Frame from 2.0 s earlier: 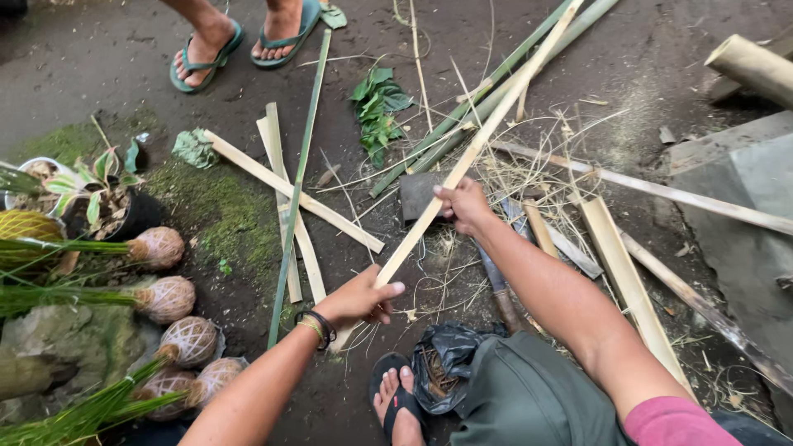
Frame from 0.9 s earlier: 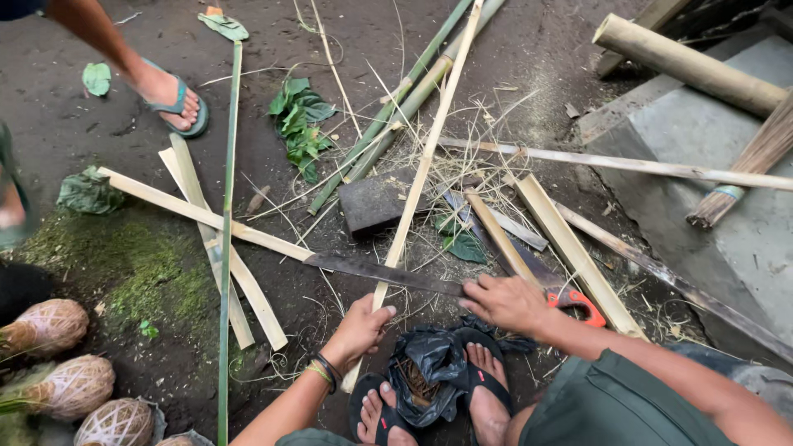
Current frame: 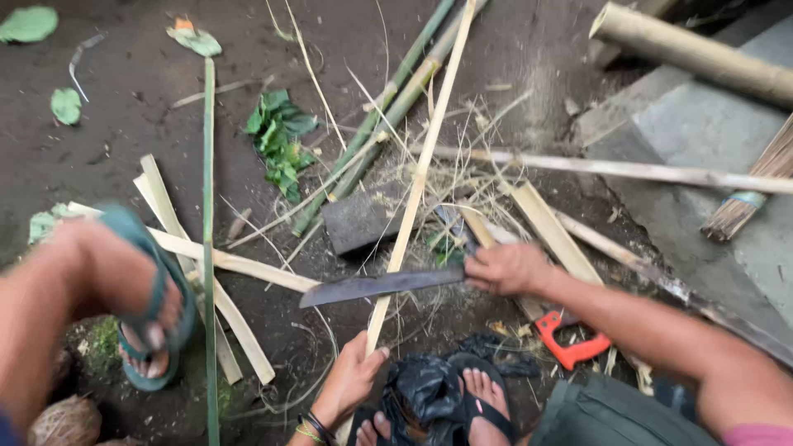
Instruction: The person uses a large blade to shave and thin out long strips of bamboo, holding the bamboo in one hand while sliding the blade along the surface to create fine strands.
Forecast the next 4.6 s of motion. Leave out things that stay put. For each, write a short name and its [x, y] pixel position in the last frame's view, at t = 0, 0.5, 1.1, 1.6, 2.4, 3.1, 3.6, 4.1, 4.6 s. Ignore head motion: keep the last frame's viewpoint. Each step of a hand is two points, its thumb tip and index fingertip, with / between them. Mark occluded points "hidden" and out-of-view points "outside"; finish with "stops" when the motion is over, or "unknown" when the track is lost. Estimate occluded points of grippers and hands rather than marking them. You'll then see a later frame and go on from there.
long split bamboo strip: [418, 183] [410, 181] [402, 181] [387, 203] [368, 221] [380, 205] [377, 222] [370, 252] [385, 247]
machete with wooden handle: [421, 279] [483, 208] [450, 190] [441, 194] [436, 199] [429, 138] [552, 51] [350, 365] [373, 340]
left hand: [384, 349]/[381, 345] [380, 338]/[367, 342] [363, 347]/[356, 355] [337, 408]/[331, 402] [323, 434]/[313, 422] [325, 424]/[316, 413] outside outside outside
right hand: [480, 265]/[485, 254] [507, 219]/[516, 219] [479, 217]/[494, 210] [474, 216]/[488, 208] [458, 215]/[478, 200] [455, 161]/[480, 158] [550, 96]/[573, 96] [401, 362]/[416, 342] [430, 328]/[446, 308]

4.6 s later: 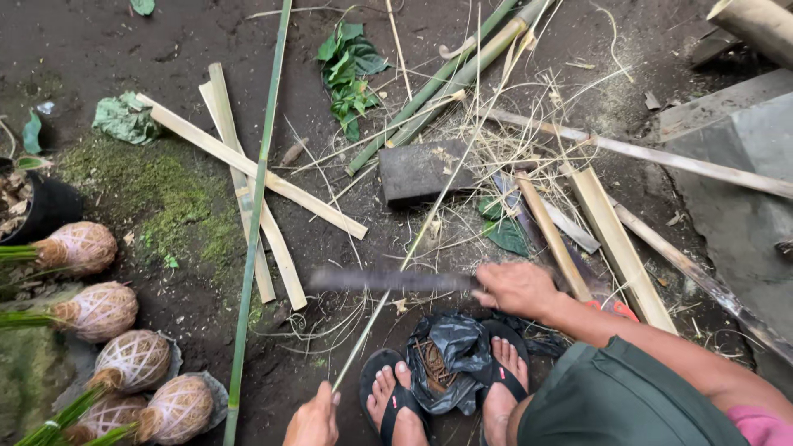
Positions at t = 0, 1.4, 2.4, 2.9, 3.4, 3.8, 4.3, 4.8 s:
long split bamboo strip: [436, 204] [446, 209] [445, 204] [446, 211] [444, 205] [446, 203] [456, 175] [456, 183]
machete with wooden handle: [428, 282] [432, 301] [502, 217] [468, 266] [472, 256] [463, 265] [454, 271] [453, 271]
left hand: [334, 401]/[328, 401] [397, 314]/[395, 323] [398, 323]/[387, 329] [391, 329]/[387, 319] [384, 332]/[381, 323] [380, 335]/[378, 327] [365, 349]/[362, 340] [351, 375]/[349, 353]
right hand: [478, 286]/[495, 271] [475, 310]/[490, 296] [515, 253]/[532, 247] [493, 288]/[512, 276] [496, 285]/[515, 274] [497, 284]/[513, 272] [501, 274]/[515, 256] [503, 276]/[517, 265]

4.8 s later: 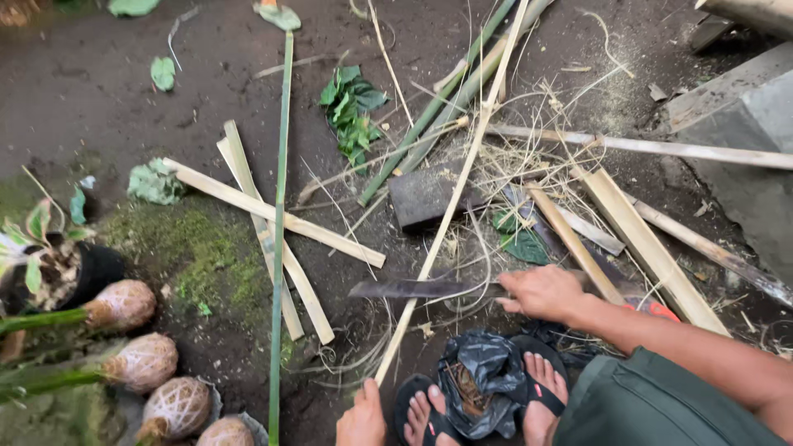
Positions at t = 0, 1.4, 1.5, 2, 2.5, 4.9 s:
long split bamboo strip: [454, 201] [437, 191] [435, 186] [436, 188] [436, 193] hidden
machete with wooden handle: [458, 289] [518, 159] [509, 169] [478, 240] [483, 223] [597, 141]
left hand: [375, 405]/[370, 382] [367, 381]/[357, 389] [367, 381]/[356, 389] [373, 388]/[360, 392] [376, 393]/[365, 389] unknown
right hand: [508, 288]/[522, 274] [540, 195]/[555, 187] [535, 198]/[551, 195] [515, 251]/[530, 240] [522, 227]/[534, 212] [621, 215]/[602, 206]

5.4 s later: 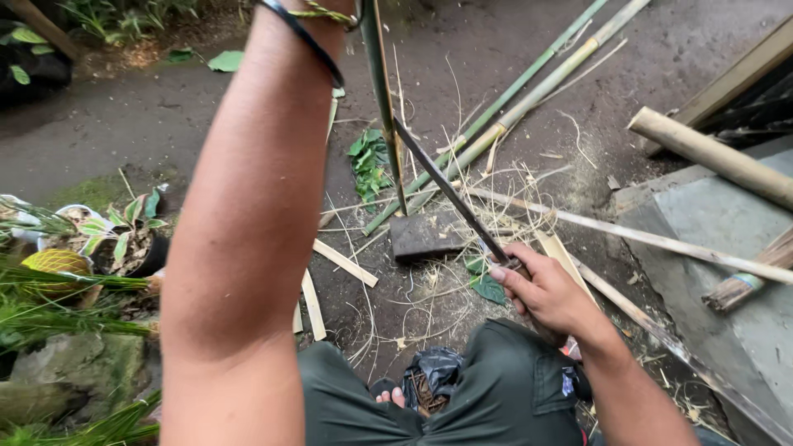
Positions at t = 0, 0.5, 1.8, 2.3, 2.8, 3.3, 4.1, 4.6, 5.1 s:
long split bamboo strip: hidden [317, 61] [275, 68] [220, 84] [225, 92] [230, 99] [204, 98] [192, 105] [166, 249]
machete with wooden handle: [477, 225] [438, 269] [411, 223] [426, 196] [413, 213] [425, 204] [402, 288] [408, 297] [492, 192]
right hand: [493, 274]/[493, 273] [454, 325]/[451, 322] [403, 271]/[401, 276] [421, 281]/[411, 273] [409, 296]/[403, 286] [416, 300]/[410, 291] [395, 311]/[397, 310] [400, 312]/[401, 317] [480, 224]/[477, 228]

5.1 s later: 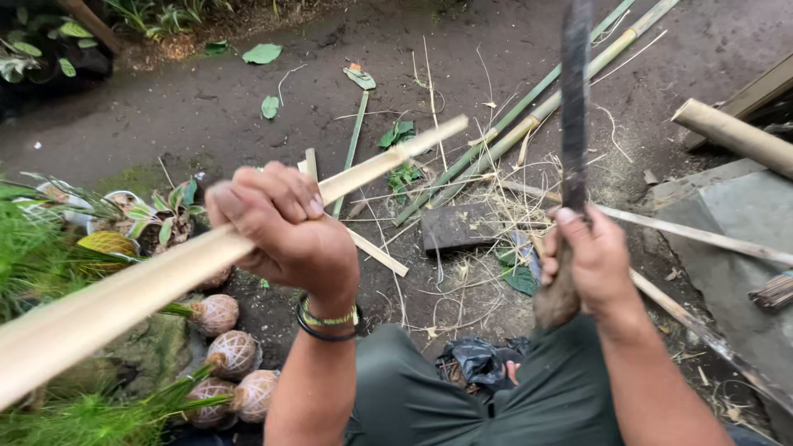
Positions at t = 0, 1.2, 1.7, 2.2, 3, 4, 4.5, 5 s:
long split bamboo strip: [291, 213] [445, 254] [443, 260] [449, 263] [446, 253] [448, 266] [439, 260] [440, 274]
machete with wooden handle: [572, 180] [500, 285] [502, 296] [449, 324] [518, 224] [521, 236] [496, 265] [493, 244]
left hand: [236, 196]/[272, 217] [407, 335]/[392, 318] [419, 326]/[420, 316] [429, 329]/[428, 338] [417, 335]/[411, 346] [413, 344]/[411, 358] [404, 336]/[398, 349] [405, 363]/[397, 376]
right hand: [558, 212]/[551, 217] [522, 328]/[528, 309] [509, 326]/[517, 307] [479, 340]/[491, 331] [534, 245]/[548, 247] [532, 249]/[542, 252] [503, 285]/[511, 275] [507, 268]/[520, 265]

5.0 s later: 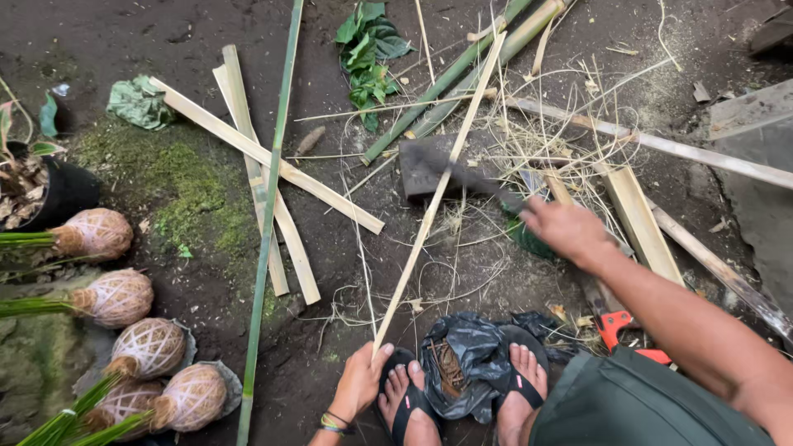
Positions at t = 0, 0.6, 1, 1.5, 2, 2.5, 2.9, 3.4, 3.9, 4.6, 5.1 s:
long split bamboo strip: [424, 229] [424, 233] [415, 238] [422, 231] [425, 235] [427, 240] [420, 239] [412, 251] [409, 252] [416, 256] [399, 260]
machete with wooden handle: [496, 192] [510, 206] [521, 184] [527, 170] [487, 234] [490, 242] [510, 215] [490, 187] [465, 227] [453, 267] [449, 234]
left hand: [387, 344]/[378, 356] [386, 348]/[379, 359] [373, 338]/[351, 318] [398, 291]/[385, 296] [405, 289]/[391, 294] [413, 297]/[399, 302] [411, 305]/[399, 307] [389, 303]/[384, 307] [387, 303]/[382, 309] [392, 310]/[387, 313] [378, 313]/[372, 321]
right hand: [515, 225]/[528, 219] [538, 236]/[549, 232] [532, 217]/[532, 216] [539, 189]/[541, 200] [509, 250]/[513, 260] [507, 261]/[507, 274] [524, 235]/[524, 248] [499, 204]/[496, 212] [478, 250]/[481, 261] [475, 276]/[475, 286] [500, 266]/[489, 246]

